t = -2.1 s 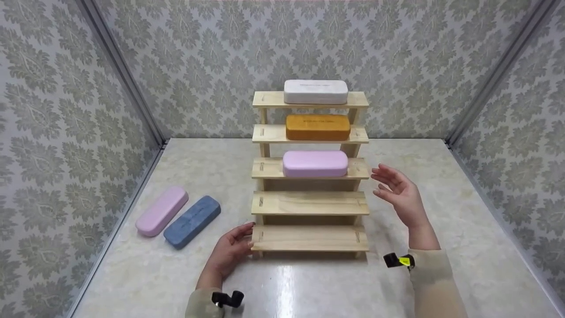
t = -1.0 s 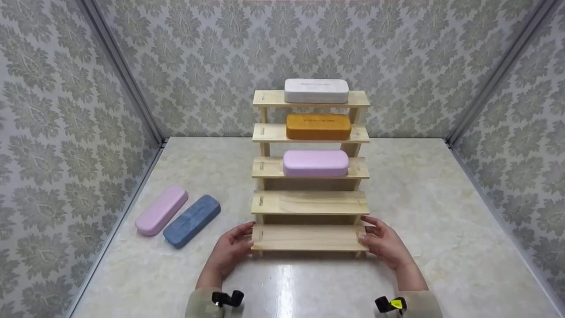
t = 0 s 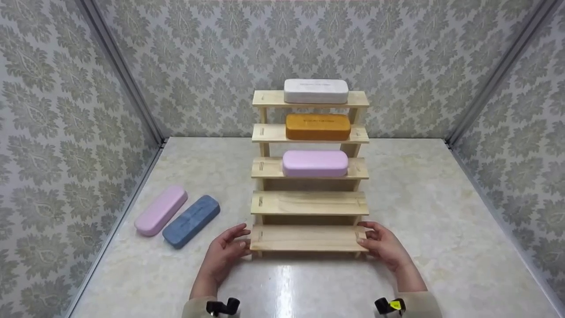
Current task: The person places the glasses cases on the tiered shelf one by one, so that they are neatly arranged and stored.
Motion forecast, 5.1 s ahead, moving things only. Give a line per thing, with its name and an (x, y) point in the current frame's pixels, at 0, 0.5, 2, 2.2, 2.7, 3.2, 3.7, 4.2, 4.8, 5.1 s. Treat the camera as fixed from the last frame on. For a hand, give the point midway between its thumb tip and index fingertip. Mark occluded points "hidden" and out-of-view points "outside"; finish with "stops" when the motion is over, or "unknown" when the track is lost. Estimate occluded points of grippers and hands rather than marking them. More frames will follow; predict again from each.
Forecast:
blue glasses case: (192, 221) (192, 221) (192, 221) (191, 221) (191, 221) (192, 221) (193, 220) (202, 210) (230, 203) (245, 201)
left hand: (242, 232) (196, 225) (171, 229) (171, 230) (174, 230) (173, 230) (173, 230) (180, 220) (204, 210) (219, 207)

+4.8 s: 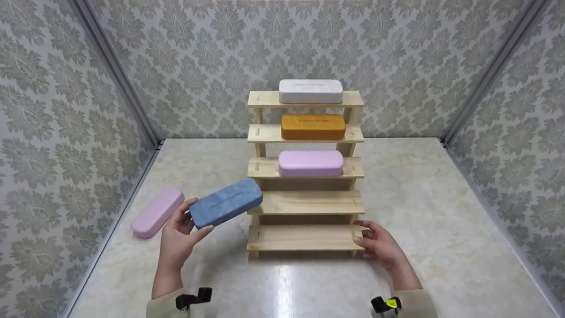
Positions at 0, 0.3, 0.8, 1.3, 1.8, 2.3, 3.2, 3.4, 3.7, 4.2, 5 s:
blue glasses case: (226, 203) (241, 201) (273, 199) (294, 198) (305, 199) (309, 199) stops
left hand: (201, 211) (215, 208) (246, 201) (267, 198) (279, 196) (283, 195) (284, 195) (283, 196) (282, 195) (282, 195) (271, 195)

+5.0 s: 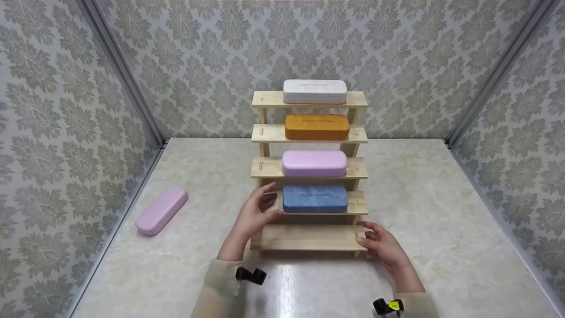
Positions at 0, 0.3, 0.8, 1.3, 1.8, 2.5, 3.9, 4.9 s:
left hand: (274, 195) (269, 195) (246, 197) (210, 198) (170, 201) (132, 207) (144, 219) (149, 222)

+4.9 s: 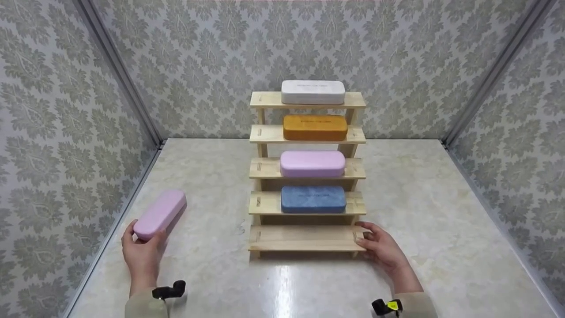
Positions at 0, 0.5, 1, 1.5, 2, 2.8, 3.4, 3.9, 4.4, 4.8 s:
pink glasses case: (160, 214) (166, 214) (174, 209) (192, 201) (216, 200) (270, 212) (298, 224) (311, 234) stops
left hand: (146, 223) (150, 224) (159, 220) (172, 214) (193, 211) (242, 216) (272, 225) (285, 232) stops

